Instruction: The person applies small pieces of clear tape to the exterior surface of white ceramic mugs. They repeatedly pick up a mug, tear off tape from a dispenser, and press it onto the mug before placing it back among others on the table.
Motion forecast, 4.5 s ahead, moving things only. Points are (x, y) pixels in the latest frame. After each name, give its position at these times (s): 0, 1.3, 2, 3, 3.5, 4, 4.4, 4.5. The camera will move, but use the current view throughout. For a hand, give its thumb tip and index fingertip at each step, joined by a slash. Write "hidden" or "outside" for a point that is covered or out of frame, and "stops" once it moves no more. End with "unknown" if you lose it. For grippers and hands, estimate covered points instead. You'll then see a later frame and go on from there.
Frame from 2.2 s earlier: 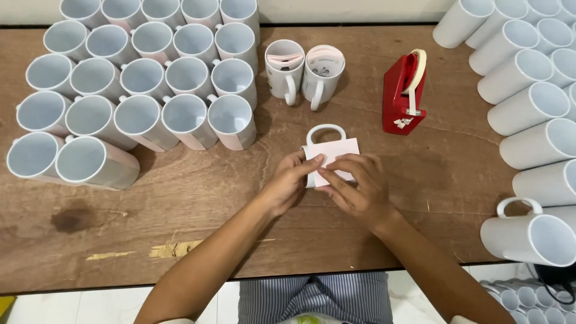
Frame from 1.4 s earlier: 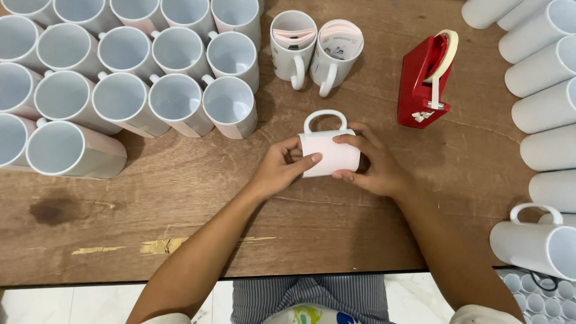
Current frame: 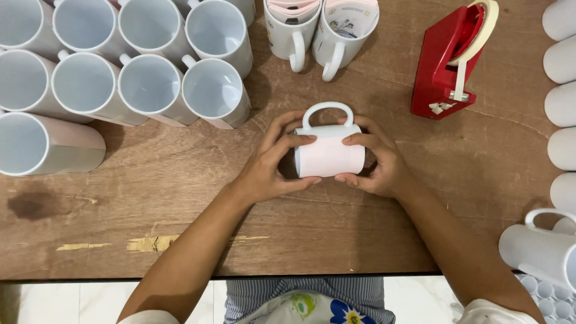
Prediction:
small piece of tape: hidden hidden hidden hidden (475, 82) (461, 98) (456, 104) (456, 111)
right hand: (336, 176)/(344, 143) (337, 177)/(347, 143) (337, 177)/(347, 142) (468, 85)/(461, 90) (480, 84)/(474, 86) (464, 101)/(491, 97) (456, 104)/(490, 101) (459, 111)/(487, 99)

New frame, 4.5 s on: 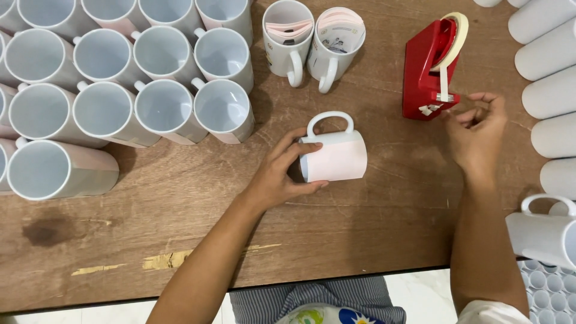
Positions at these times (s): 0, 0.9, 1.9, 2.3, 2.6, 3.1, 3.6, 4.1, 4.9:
pale pink transfer paper: (337, 160) (337, 164) (335, 166) (337, 168) (336, 170) (339, 172) stops
small piece of tape: (445, 112) hidden (337, 145) (339, 149) (340, 152) stops
small piece of tape: hidden hidden hidden hidden hidden hidden hidden (447, 85) (448, 101)
left hand: (325, 185)/(320, 147) (323, 186)/(322, 152) (324, 186)/(322, 153) (324, 187)/(324, 156) (325, 189)/(325, 158) (326, 191)/(326, 162) (328, 190)/(329, 159) stops
right hand: (448, 112)/(471, 99) (381, 121)/(383, 123) (335, 156)/(339, 146) (340, 157)/(359, 153) (336, 150)/(368, 143) (336, 144)/(363, 122) (460, 92)/(460, 92) (450, 88)/(443, 93) (449, 103)/(474, 87)

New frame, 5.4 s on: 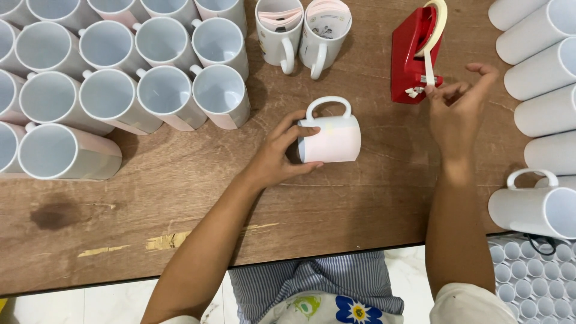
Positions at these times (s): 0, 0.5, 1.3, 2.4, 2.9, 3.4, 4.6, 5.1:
white ceramic mug: (329, 139) (328, 137) (325, 131) (326, 128) (326, 127) (327, 127) (326, 125) (322, 131)
pale pink transfer paper: (331, 144) (330, 141) (328, 134) (329, 130) (328, 130) (329, 129) (328, 126) (324, 131)
small piece of tape: (329, 129) (328, 124) (325, 117) (322, 116) (323, 115) (324, 116) (323, 113) hidden
small piece of tape: (430, 84) (435, 89) (384, 128) (352, 154) (335, 154) (333, 152) hidden hidden
left hand: (320, 166)/(317, 131) (319, 163)/(314, 129) (320, 157)/(310, 120) (320, 155)/(310, 119) (320, 155)/(311, 119) (320, 155)/(311, 120) (322, 149)/(295, 108) (320, 162)/(314, 128)
right hand: (433, 87)/(464, 71) (439, 88)/(463, 60) (383, 132)/(387, 119) (355, 156)/(352, 145) (338, 155)/(364, 146) (333, 150)/(363, 138) (335, 153)/(349, 128) (335, 152)/(343, 132)

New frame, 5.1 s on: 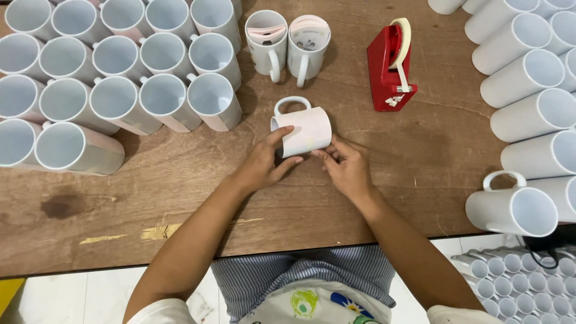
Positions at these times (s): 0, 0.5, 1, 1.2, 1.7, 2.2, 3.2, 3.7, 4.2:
white ceramic mug: (301, 131) (300, 145) (308, 148) (301, 144) (294, 142) (293, 141) (293, 137) stops
pale pink transfer paper: hidden hidden hidden hidden (309, 33) (309, 31) (294, 135) stops
left hand: (299, 160)/(291, 128) (292, 160)/(271, 133) (308, 168)/(291, 136) (300, 161)/(283, 128) (294, 155)/(275, 123) (295, 156)/(274, 124) (289, 146)/(276, 118) (286, 148)/(278, 123) (290, 151)/(283, 123)
right hand: (315, 152)/(322, 134) (308, 168)/(329, 135) (318, 147)/(327, 145) (312, 144)/(322, 139) (308, 39)/(310, 22) (314, 18)/(320, 15) (284, 167)/(284, 146) (308, 141)/(304, 106) (308, 152)/(304, 120)

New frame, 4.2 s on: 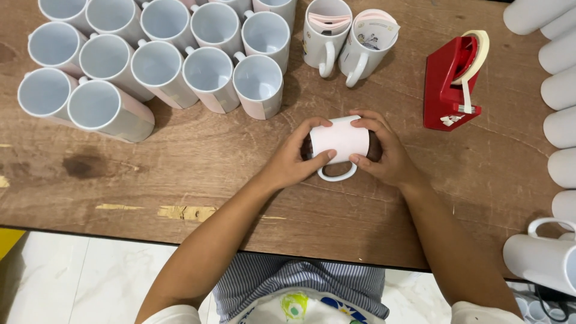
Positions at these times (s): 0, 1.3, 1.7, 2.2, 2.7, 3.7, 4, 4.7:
small piece of tape: hidden hidden hidden hidden hidden (472, 100) (467, 106) (465, 115)
right hand: (349, 159)/(351, 123) (349, 159)/(350, 125) (348, 159)/(349, 125) (349, 160)/(350, 125) (423, 103)/(433, 98) (477, 100)/(473, 109) (467, 107)/(465, 114) (465, 115)/(465, 116)

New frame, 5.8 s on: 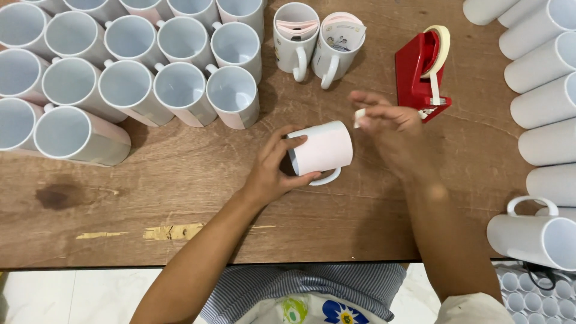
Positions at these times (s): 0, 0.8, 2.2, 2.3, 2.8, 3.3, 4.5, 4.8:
white ceramic mug: (320, 148) (326, 156) (332, 164) (332, 165) (329, 158) (322, 146) stops
pale pink transfer paper: (323, 152) (331, 164) (335, 174) (335, 174) (333, 165) (324, 150) stops
small piece of tape: (359, 117) (328, 141) (331, 148) (332, 148) (327, 149) (319, 135) (318, 131) (318, 130)
left hand: (317, 174)/(304, 138) (324, 181)/(319, 152) (325, 191)/(329, 169) (324, 192)/(329, 171) (325, 185)/(320, 156) (319, 170)/(305, 136) stops
right hand: (359, 123)/(358, 119) (327, 151)/(328, 141) (332, 155)/(339, 133) (332, 150)/(339, 132) (375, 115)/(384, 113) (456, 86)/(438, 98) (437, 105)/(434, 111) (448, 121)/(444, 122)

